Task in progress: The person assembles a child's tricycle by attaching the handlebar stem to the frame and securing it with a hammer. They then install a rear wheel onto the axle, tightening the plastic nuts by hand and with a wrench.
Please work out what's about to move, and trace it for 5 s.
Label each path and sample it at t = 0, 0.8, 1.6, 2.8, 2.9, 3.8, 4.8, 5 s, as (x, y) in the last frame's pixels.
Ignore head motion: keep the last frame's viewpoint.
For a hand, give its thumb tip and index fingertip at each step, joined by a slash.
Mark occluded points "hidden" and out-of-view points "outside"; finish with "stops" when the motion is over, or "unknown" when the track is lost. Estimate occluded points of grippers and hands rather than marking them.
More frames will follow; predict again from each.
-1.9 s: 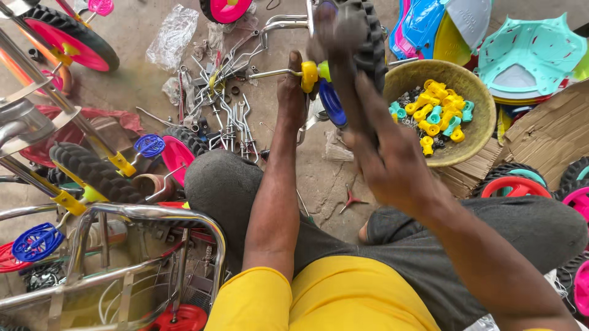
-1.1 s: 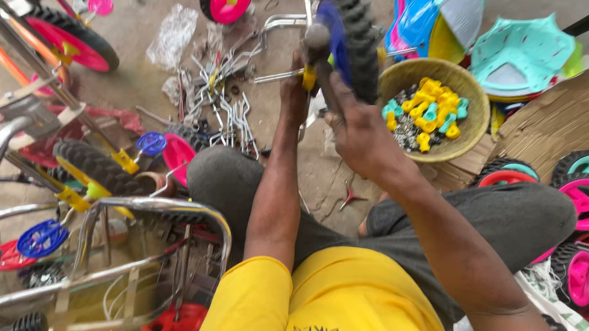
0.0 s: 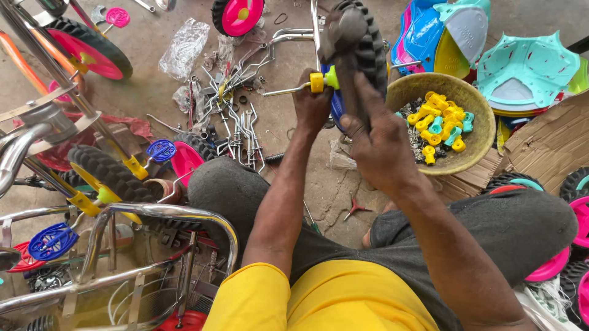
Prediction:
hammer with wooden handle: (347, 69) (326, 71) (337, 90) (390, 56) (407, 51) (320, 209) stops
chrome tricycle frame with blue wheel: (361, 69) (353, 66) (348, 64) (315, 66) (320, 70) (335, 72) (321, 67) (319, 68)
left hand: (330, 85)/(323, 83) (318, 83)/(311, 85) (312, 94)/(304, 91) (275, 82)/(290, 88) (274, 83)/(290, 88) (313, 77)/(304, 60) (344, 71)/(306, 29) (342, 74)/(304, 31)
right hand: (343, 118)/(358, 71) (327, 126)/(338, 82) (355, 145)/(357, 101) (390, 109)/(402, 67) (397, 109)/(416, 64) (346, 143)/(353, 143) (349, 77)/(338, 65) (341, 78)/(338, 66)

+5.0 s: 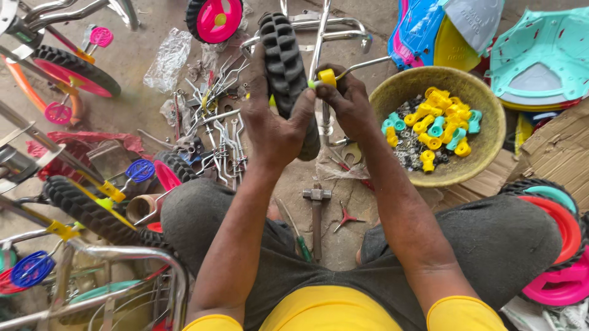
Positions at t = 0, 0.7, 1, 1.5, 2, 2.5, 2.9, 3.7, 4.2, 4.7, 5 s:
chrome tricycle frame with blue wheel: (288, 81) (289, 81) (290, 83) (296, 79) (301, 75) (281, 79) (266, 78) (290, 15) (289, 21) (293, 23) (299, 30)
flat steel open-end wrench: (351, 152) (351, 152) (351, 152) (351, 152) (351, 152) (351, 152) (351, 152) (352, 121) (377, 136) (417, 115) (430, 58)
left hand: (308, 91)/(258, 47) (313, 98)/(260, 55) (318, 106)/(265, 63) (265, 127)/(262, 127) (267, 79)/(272, 83) (253, 88)/(261, 95) (318, 115)/(301, 100) (328, 31)/(330, 48) (328, 20)/(335, 21) (337, 13)/(347, 22) (338, 30)/(349, 31)
right hand: (319, 87)/(318, 71) (327, 94)/(327, 68) (327, 94)/(326, 68) (330, 114)/(326, 91) (341, 175)/(336, 169) (325, 195)/(325, 188) (350, 155)/(359, 143) (356, 170)/(366, 168) (399, 188)/(397, 177) (398, 178)/(427, 133) (407, 87)/(432, 50)

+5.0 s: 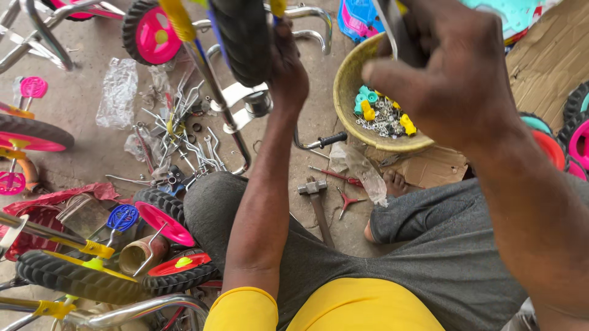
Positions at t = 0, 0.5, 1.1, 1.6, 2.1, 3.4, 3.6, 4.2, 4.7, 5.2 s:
chrome tricycle frame with blue wheel: (241, 41) (240, 32) (208, 28) (239, 20) (236, 21) (225, 14) (230, 18) (233, 59) (242, 65) (253, 71)
flat steel open-end wrench: (388, 32) (358, 21) (400, 107) (397, 29) hidden (389, 5) (407, 5) (373, 119) (307, 164) (307, 164)
red Y-shaped socket wrench: (347, 201) (347, 201) (347, 201) (347, 201) (347, 201) (347, 201) (347, 201) (347, 201) (358, 205) (352, 206)
left hand: (282, 30)/(293, 27) (284, 38)/(293, 40) (265, 29)/(281, 34) (288, 39)/(298, 39) (287, 50)/(288, 51) (289, 19)/(292, 31) (288, 15)/(293, 26) (287, 36)/(290, 51) unknown
right hand: (379, 74)/(393, 26) (339, 49)/(346, 8) (367, 142)/(373, 127) (388, 62)/(391, 22) (363, 9)/outside (379, 13)/outside outside (360, 147)/(369, 144) (353, 205)/(350, 190) (352, 205)/(355, 203)

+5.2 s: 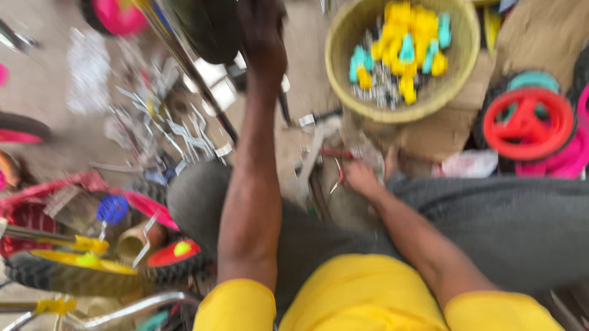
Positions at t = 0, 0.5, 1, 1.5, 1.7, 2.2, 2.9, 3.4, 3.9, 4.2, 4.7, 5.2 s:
chrome tricycle frame with blue wheel: (207, 32) (198, 17) (211, 3) (209, 3) (201, 4) (61, 20) (38, 58) (45, 63) (65, 72) (116, 76) (101, 64) (118, 87)
red Y-shaped socket wrench: (341, 174) (323, 83) (259, 15) outside (248, 56) outside outside outside outside outside outside (169, 8)
left hand: outside outside outside (287, 16)/(282, 3) (286, 39)/(278, 20) (150, 42)/(163, 25) (115, 70)/(135, 49) (122, 73)/(144, 53) (134, 97)/(174, 83) (182, 90)/(208, 90) (190, 95)/(173, 85) (183, 109)/(185, 91)
right hand: (341, 173)/(345, 170) (309, 90)/(307, 64) (276, 10)/outside (250, 5)/outside (248, 7)/outside (249, 7)/outside (163, 2)/outside (159, 5)/outside (159, 15)/(149, 12) (159, 21)/(156, 14) (180, 17)/(176, 3) (186, 45)/(177, 27)

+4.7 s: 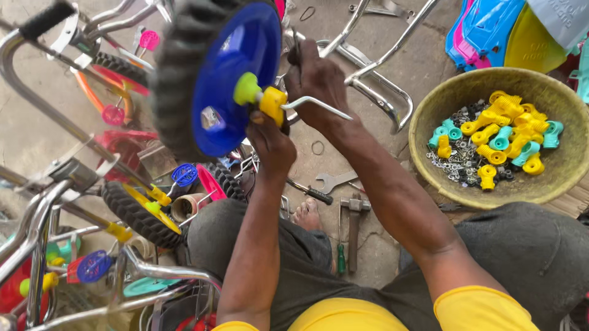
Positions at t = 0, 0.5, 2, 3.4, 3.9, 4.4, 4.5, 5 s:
chrome tricycle frame with blue wheel: (225, 83) (228, 101) (248, 89) (285, 93) (279, 102) (277, 100) (277, 100) (284, 97)
red Y-shaped socket wrench: (295, 53) (286, 79) (288, 119) (347, 98) (328, 98) (328, 95) (331, 95) (338, 102)
left hand: (273, 125)/(265, 112) (263, 133)/(271, 119) (275, 114)/(290, 101) (315, 114)/(323, 116) (310, 113)/(331, 117) (309, 114)/(335, 115) (310, 113)/(336, 113) (315, 113)/(337, 118)
right hand: (292, 73)/(295, 63) (287, 92)/(288, 78) (314, 82)/(311, 70) (337, 72)/(337, 68) (345, 77)/(344, 79) (343, 72)/(344, 77) (340, 71)/(342, 76) (353, 76)/(349, 76)

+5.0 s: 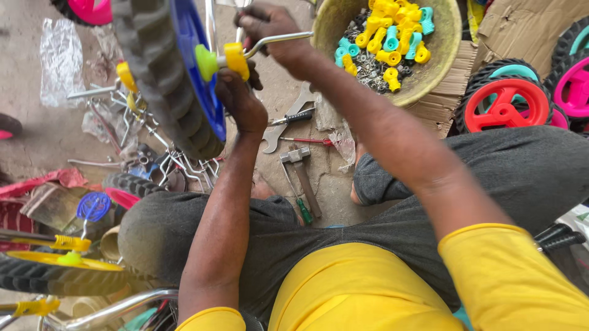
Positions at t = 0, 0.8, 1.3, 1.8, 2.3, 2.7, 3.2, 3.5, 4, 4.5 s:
chrome tricycle frame with blue wheel: (182, 69) (182, 74) (186, 69) (180, 79) (164, 84) (184, 77) (179, 81) (185, 80) (162, 86) (163, 86)
red Y-shaped socket wrench: (245, 37) (230, 30) (249, 20) (213, 29) (321, 1) (327, 115) (327, 115) (327, 115) (327, 115) hidden
left hand: (225, 73)/(251, 71) (225, 85)/(241, 84) (224, 78)/(247, 82) (224, 89)/(239, 90) (225, 96)/(226, 89) (228, 95)/(247, 87) (232, 94)/(237, 80) (232, 90)/(253, 78) (212, 107)/(223, 83) (210, 105)/(219, 86)
right hand: (246, 19)/(241, 22) (220, 20)/(221, 28) (237, 33)/(243, 34) (210, 37)/(213, 43) (295, 44)/(296, 40) (389, 71)/(388, 68) (392, 78)/(395, 69) (389, 81)/(388, 74) (340, 45)/(333, 37) (222, 54)/(215, 51)

